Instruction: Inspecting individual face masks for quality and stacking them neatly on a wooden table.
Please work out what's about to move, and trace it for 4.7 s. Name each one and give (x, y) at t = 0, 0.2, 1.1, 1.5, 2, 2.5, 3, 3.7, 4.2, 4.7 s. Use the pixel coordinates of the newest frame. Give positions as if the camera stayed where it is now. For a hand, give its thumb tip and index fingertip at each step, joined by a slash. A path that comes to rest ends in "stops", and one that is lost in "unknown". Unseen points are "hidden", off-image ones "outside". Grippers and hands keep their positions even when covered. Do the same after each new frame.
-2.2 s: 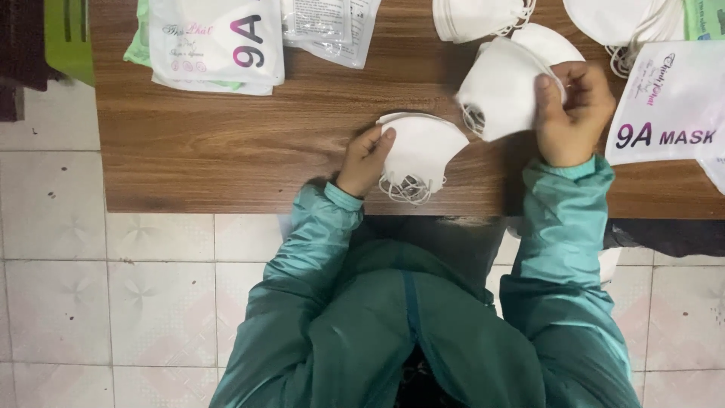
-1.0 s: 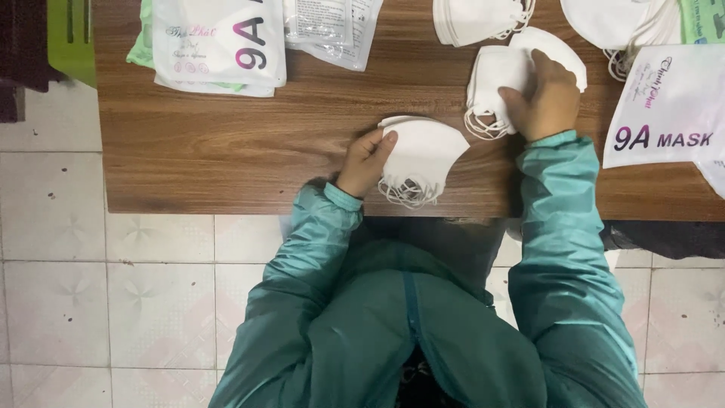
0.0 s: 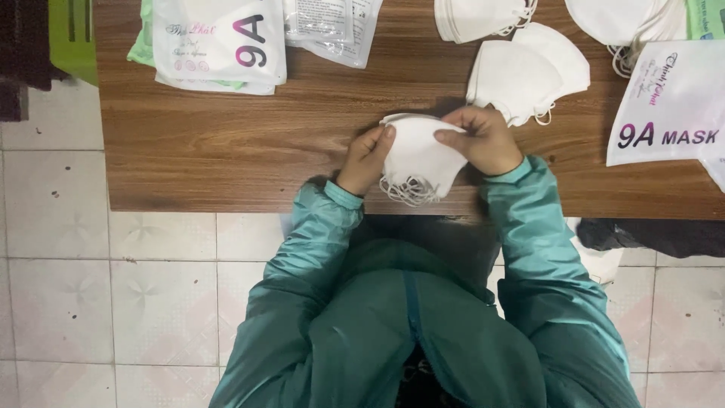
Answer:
white folded face mask: (512, 77) (512, 77) (503, 75) (505, 76) (434, 143) (429, 150) (429, 150) hidden hidden hidden
white folded face mask: hidden hidden hidden hidden (510, 75) (501, 74) (498, 77) (432, 151) stops
left hand: (393, 128)/(405, 136) (399, 134)/(405, 136) (400, 141)/(409, 137) (399, 142)/(408, 134) (397, 136)/(407, 132) (398, 137)/(384, 158) (397, 136)/(384, 158) (393, 135)/(402, 137) (400, 137)/(382, 158) (398, 135)/(381, 156)
right hand: (435, 137)/(438, 124) (433, 131)/(438, 119) (506, 86)/(550, 45) (534, 73)/(542, 59) (448, 131)/(464, 101) (498, 79)/(547, 42) (510, 81)/(538, 53) (454, 140)/(456, 124) (505, 72)/(538, 47) (522, 73)/(536, 64)

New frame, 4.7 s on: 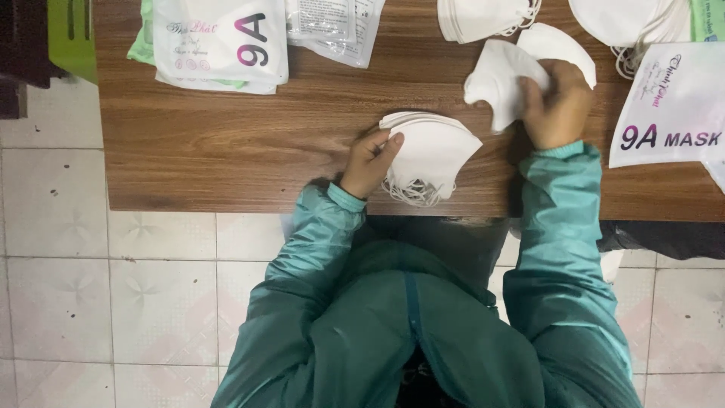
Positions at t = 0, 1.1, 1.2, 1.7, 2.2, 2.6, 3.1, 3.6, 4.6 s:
white folded face mask: (505, 82) (432, 155) (432, 155) (432, 155) (432, 155) hidden hidden hidden hidden
white folded face mask: (558, 49) (551, 60) (543, 64) (513, 82) (505, 112) (429, 157) (433, 156) (433, 156) hidden
white folded face mask: hidden hidden hidden hidden hidden (522, 87) (516, 83) (515, 86) (426, 152)
left hand: (400, 137)/(383, 158) (402, 144)/(401, 112) (404, 145)/(413, 134) (406, 149)/(412, 144) (406, 148)/(414, 141) (404, 144)/(408, 145) (405, 143)/(387, 161) (405, 144)/(391, 161) (391, 134)/(403, 145)
right hand: (525, 75)/(540, 66) (509, 89)/(523, 69) (501, 96)/(515, 75) (512, 92)/(547, 55) (515, 115)/(540, 91) (446, 143)/(456, 106) (516, 98)/(558, 54) (532, 93)/(532, 88) (448, 156)/(447, 149)

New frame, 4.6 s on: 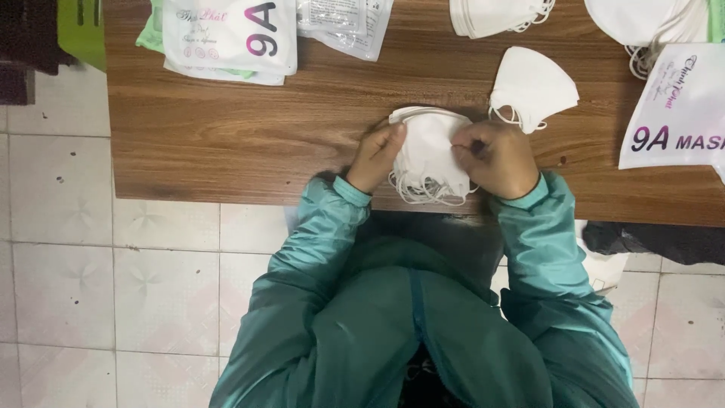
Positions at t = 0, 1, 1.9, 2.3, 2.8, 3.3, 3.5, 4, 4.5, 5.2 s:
white folded face mask: (532, 85) (525, 80) (440, 145) (442, 138) hidden hidden hidden hidden hidden hidden
white folded face mask: hidden hidden (525, 80) (517, 87) (432, 136) (355, 113) (360, 113) (427, 128) stops
stack of white face masks: (433, 154) (433, 154) (433, 154) (433, 154) (433, 154) (433, 154) (430, 139) (516, 78) (510, 82) (510, 82)
left hand: (399, 127)/(411, 139) (412, 133)/(408, 147) (411, 132)/(415, 131) (412, 134)/(411, 129) (394, 127)/(404, 110) (322, 107)/(332, 95) (330, 104)/(343, 93) (395, 117)/(399, 105) stops
right hand: (456, 150)/(455, 143) (539, 95)/(537, 88) (508, 101)/(518, 86) (514, 107)/(523, 100) (444, 159)/(439, 151) (438, 154)/(440, 130) (403, 172)/(407, 153) (498, 111)/(502, 87) (521, 84)/(562, 42) (565, 67)/(561, 58)

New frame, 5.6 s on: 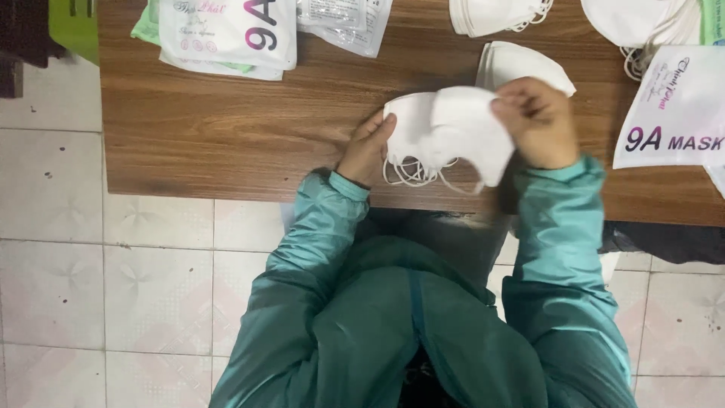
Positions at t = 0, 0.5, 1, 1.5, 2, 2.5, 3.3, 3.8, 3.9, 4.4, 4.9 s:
white folded face mask: (468, 130) (435, 138) (435, 136) (432, 135) hidden hidden hidden hidden hidden hidden hidden
white folded face mask: (529, 68) (529, 68) (520, 79) (522, 85) (433, 140) (436, 139) (414, 137) hidden hidden hidden hidden
white folded face mask: hidden hidden hidden hidden (531, 81) (517, 80) (474, 124) (430, 138) stops
left hand: (394, 116)/(405, 104) (401, 124)/(408, 110) (399, 122)/(408, 110) (397, 122)/(405, 107) (401, 121)/(408, 106) (403, 127)/(410, 110) (404, 124)/(408, 109) (413, 133)/(413, 113) (408, 132)/(411, 113) stops
right hand: (492, 103)/(497, 95) (483, 100)/(479, 94) (518, 88)/(558, 52) (568, 78)/(569, 77) (454, 118)/(459, 109) (513, 91)/(546, 55) (476, 109)/(494, 94) (466, 106)/(474, 97) (513, 85)/(511, 76) (500, 95)/(547, 54) (523, 91)/(523, 81)

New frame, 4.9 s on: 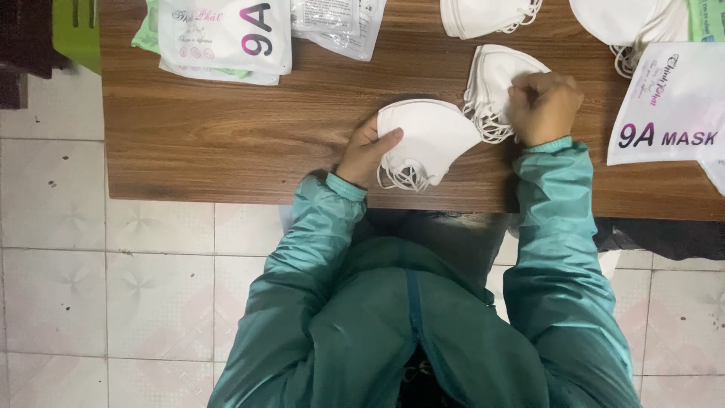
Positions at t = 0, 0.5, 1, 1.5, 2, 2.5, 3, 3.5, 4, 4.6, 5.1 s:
white folded face mask: (507, 78) (426, 137) (424, 136) (427, 136) (412, 135) hidden hidden hidden hidden hidden hidden
white folded face mask: hidden (516, 80) (516, 80) (511, 77) (464, 116) (421, 137) (428, 139) (428, 139) hidden hidden hidden
white folded face mask: hidden hidden hidden hidden (517, 78) (517, 78) (511, 79) (518, 97) (419, 139) (429, 139) (412, 140)
white folded face mask: hidden hidden hidden hidden hidden hidden hidden hidden (514, 84) (509, 77) (460, 127)
right hand: (515, 91)/(514, 82) (447, 136)/(447, 129) (473, 107)/(471, 110) (510, 100)/(513, 90) (483, 129)/(477, 116) (455, 123)/(456, 120) (510, 101)/(514, 88) (529, 111)/(525, 91) (441, 141)/(437, 129) (516, 96)/(516, 82) (475, 128)/(470, 115)

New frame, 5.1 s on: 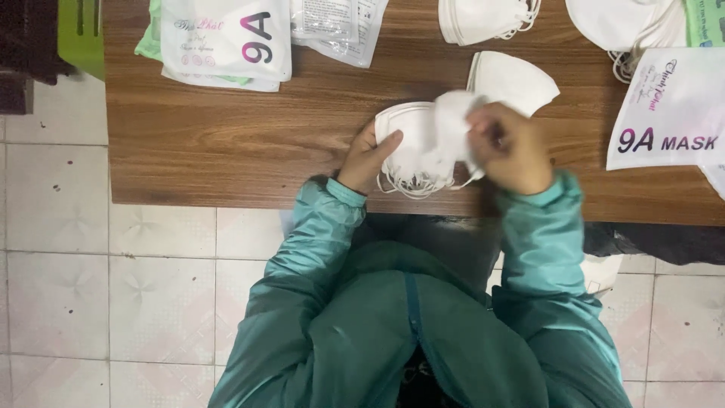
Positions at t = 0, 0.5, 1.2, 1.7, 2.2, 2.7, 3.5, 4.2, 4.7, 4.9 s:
white folded face mask: (459, 129) (427, 142) (428, 142) hidden hidden hidden hidden hidden hidden hidden
white folded face mask: (515, 80) (515, 80) (515, 88) (423, 143) (423, 145) (411, 152) hidden hidden hidden hidden
white folded face mask: hidden hidden hidden (510, 88) (503, 84) (514, 88) (419, 161) (414, 156) hidden hidden
white folded face mask: hidden hidden hidden hidden hidden hidden (505, 89) (502, 89) (436, 150) (420, 155)
left hand: (405, 131)/(402, 114) (403, 142)/(384, 100) (406, 138)/(411, 129) (402, 135)/(407, 129) (388, 145)/(398, 130) (377, 139)/(389, 139) (390, 141)/(403, 137) (371, 136)/(386, 135) (374, 134)/(388, 128) (383, 138)/(396, 128)
right hand: (474, 130)/(469, 117) (470, 107)/(473, 98) (533, 95)/(531, 82) (447, 138)/(447, 127) (494, 96)/(538, 48) (546, 83)/(553, 80) (453, 133)/(456, 124) (515, 86)/(535, 78) (450, 136)/(460, 130) (433, 141)/(443, 138)

